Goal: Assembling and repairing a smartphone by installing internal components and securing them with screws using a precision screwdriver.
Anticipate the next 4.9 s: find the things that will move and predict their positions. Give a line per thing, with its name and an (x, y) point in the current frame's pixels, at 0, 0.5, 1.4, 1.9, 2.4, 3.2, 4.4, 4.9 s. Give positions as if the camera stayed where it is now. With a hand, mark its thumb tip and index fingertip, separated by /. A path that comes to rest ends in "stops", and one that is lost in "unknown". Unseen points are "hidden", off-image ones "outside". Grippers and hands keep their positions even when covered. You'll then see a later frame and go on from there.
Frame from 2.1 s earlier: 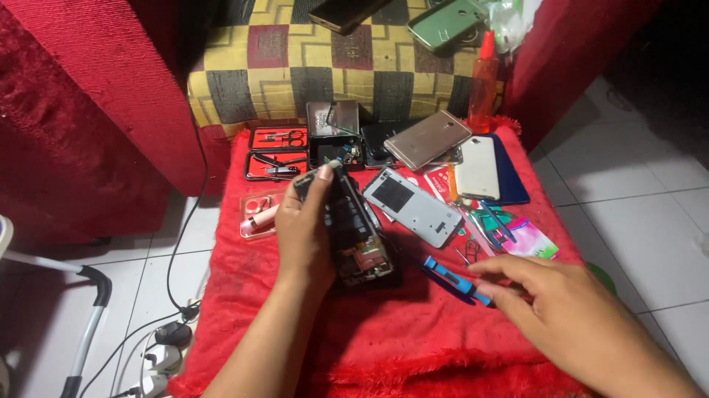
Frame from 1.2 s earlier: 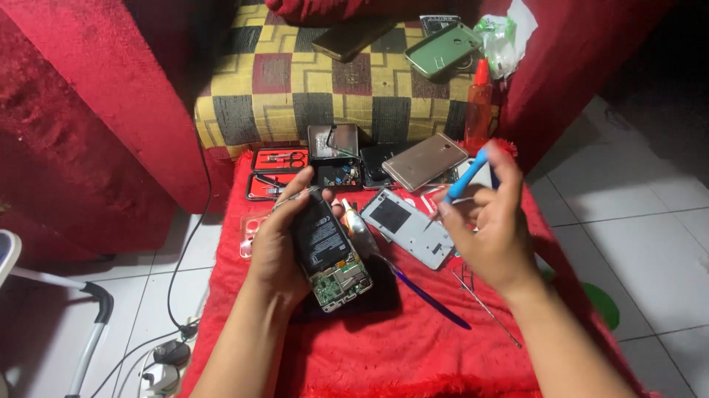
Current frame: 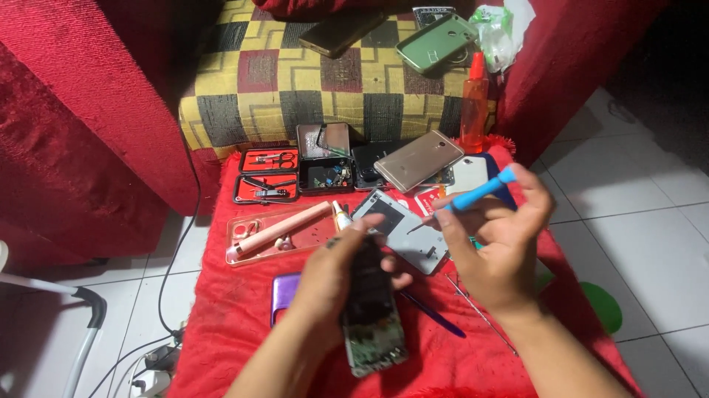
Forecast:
opened smartphone with exposed battery: (371, 306) (389, 321) (386, 320) (389, 319) stops
blue precision screwdriver: (471, 197) (474, 204) (477, 203) (488, 200) (486, 204) (483, 211) (435, 240) (431, 247)
left hand: (360, 222)/(383, 216) (388, 238)/(409, 240) (398, 241)/(409, 254) (400, 242)/(412, 260) (400, 241)/(411, 258) (396, 238)/(414, 256) (299, 232)/(402, 217) (299, 231)/(402, 216)
right hand: (445, 223)/(504, 173) (444, 227)/(513, 181) (446, 228)/(516, 177) (457, 220)/(531, 169) (451, 226)/(531, 174) (445, 231)/(523, 186) (408, 255)/(467, 235) (406, 268)/(463, 243)

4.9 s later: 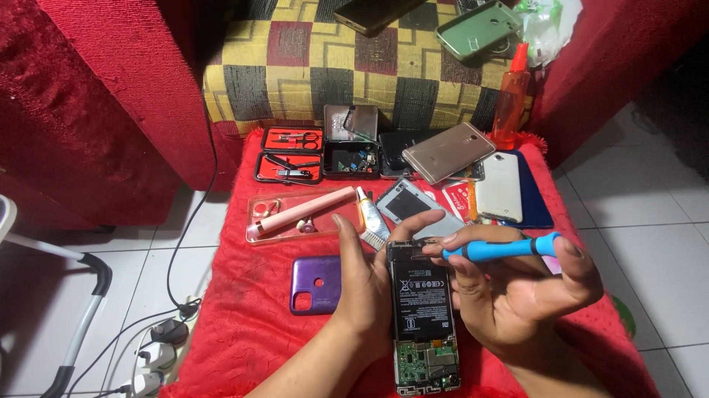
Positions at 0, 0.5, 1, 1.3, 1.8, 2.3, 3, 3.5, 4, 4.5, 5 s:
opened smartphone with exposed battery: (424, 316) (422, 318) (413, 315) (412, 318) (408, 318) (410, 316) (413, 319) (415, 324) (376, 279) (346, 256) (365, 271)
blue precision screwdriver: (493, 251) (482, 255) (464, 272) (447, 262) (434, 266) (446, 259) (444, 254) (438, 261) (524, 204) (488, 203) (489, 204)
left hand: (331, 220)/(440, 213) (329, 223)/(439, 215) (352, 219)/(436, 233) (383, 233)/(430, 239) (380, 236)/(421, 238) (380, 237)/(421, 234) (387, 240)/(428, 238) (387, 241)/(427, 239) (351, 206)/(380, 188) (321, 185)/(346, 178) (360, 202)/(368, 189)
right hand: (456, 270)/(541, 251) (446, 267)/(524, 255) (448, 272)/(490, 280) (457, 265)/(506, 270) (447, 270)/(487, 271) (440, 275)/(473, 244) (451, 270)/(475, 249) (448, 279)/(459, 251) (526, 227)/(517, 191) (469, 227)/(524, 173) (475, 224)/(519, 176)

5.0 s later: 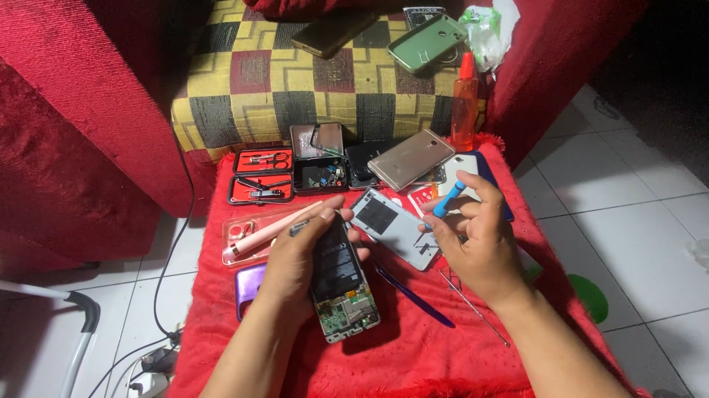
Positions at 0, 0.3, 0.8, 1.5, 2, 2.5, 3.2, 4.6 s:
opened smartphone with exposed battery: (340, 277) (366, 298) (385, 320) stops
blue precision screwdriver: (444, 203) (465, 200) (468, 210) (461, 211) (461, 214) (462, 217) (432, 241) (401, 256)
left hand: (328, 214)/(338, 201) (365, 227)/(378, 213) (388, 244)/(410, 243) (389, 241)/(403, 248) (390, 242)/(402, 248) (324, 217)/(402, 233) (299, 224)/(400, 226) (309, 228)/(402, 235)
right hand: (435, 223)/(467, 175) (447, 217)/(499, 173) (442, 228)/(505, 192) (435, 229)/(498, 194) (434, 231)/(497, 194) (433, 236)/(495, 200) (413, 260)/(458, 226) (404, 273)/(431, 256)

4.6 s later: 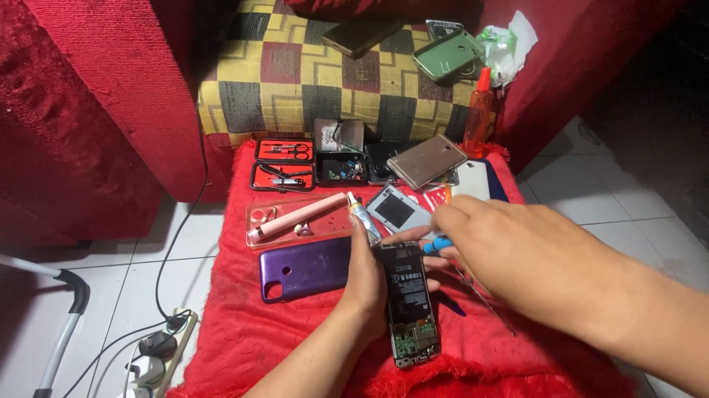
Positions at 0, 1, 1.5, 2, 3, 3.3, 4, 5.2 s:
opened smartphone with exposed battery: (409, 302) (410, 304) (410, 304) (410, 305) (350, 255) (360, 261) (417, 312) (421, 310)
blue precision screwdriver: (441, 243) (445, 242) (443, 244) (440, 246) (481, 199) (478, 201) (512, 203) (502, 210)
left hand: (347, 215)/(428, 228) (341, 213)/(427, 228) (345, 214)/(430, 232) (358, 211)/(432, 232) (335, 193)/(346, 181) (344, 193)/(361, 190) (426, 234)/(441, 238) (427, 237)/(436, 248)
right hand: (444, 258)/(468, 244) (449, 251)/(472, 238) (443, 246)/(470, 244) (450, 254)/(458, 237) (465, 220)/(503, 173) (463, 220)/(499, 174) (478, 219)/(550, 183) (466, 228)/(535, 192)

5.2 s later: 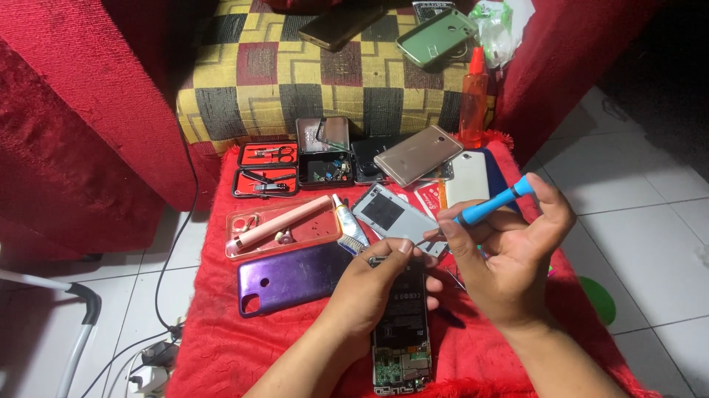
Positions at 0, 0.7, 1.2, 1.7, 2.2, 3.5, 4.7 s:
opened smartphone with exposed battery: (402, 325) (391, 310) (393, 293) (397, 304) (399, 307) (392, 312) (390, 311)
blue precision screwdriver: (483, 209) (478, 220) (464, 242) (427, 252) (428, 249) (444, 246) (433, 232)
left hand: (406, 242)/(419, 253) (345, 236)/(390, 215) (331, 221)/(382, 202) (335, 231)/(407, 212) (362, 244)/(410, 215) (362, 237)/(399, 240) (361, 237)/(388, 243)
right hand: (445, 232)/(519, 186) (447, 237)/(519, 200) (435, 259)/(513, 228) (399, 269)/(457, 250) (401, 261)/(460, 246) (456, 246)/(479, 246) (451, 249)/(455, 224)

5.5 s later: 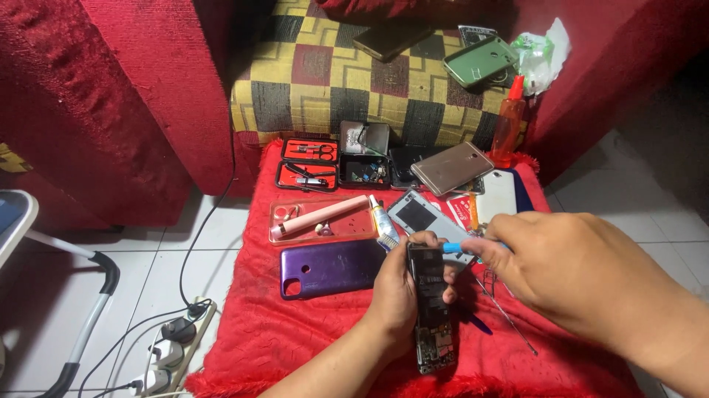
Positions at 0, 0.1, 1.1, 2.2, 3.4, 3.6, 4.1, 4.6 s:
opened smartphone with exposed battery: (432, 310) (430, 304) (356, 242) (408, 312) (417, 307) (418, 307) (417, 301) (431, 287)
blue precision screwdriver: (465, 248) (471, 238) (510, 217) (529, 216) (521, 222) (518, 222) (520, 225) (537, 232)
left hand: (410, 235)/(433, 242) (410, 237)/(434, 241) (328, 198)/(339, 186) (441, 243)/(449, 256) (439, 239)/(452, 255) (440, 239)/(453, 257) (423, 221)/(450, 243) (381, 207)/(447, 216)
right hand: (477, 260)/(496, 238) (481, 260)/(487, 233) (493, 231)/(537, 184) (507, 227)/(560, 185) (493, 234)/(562, 200) (492, 235)/(561, 200) (491, 238)/(564, 209) (502, 242)/(583, 225)

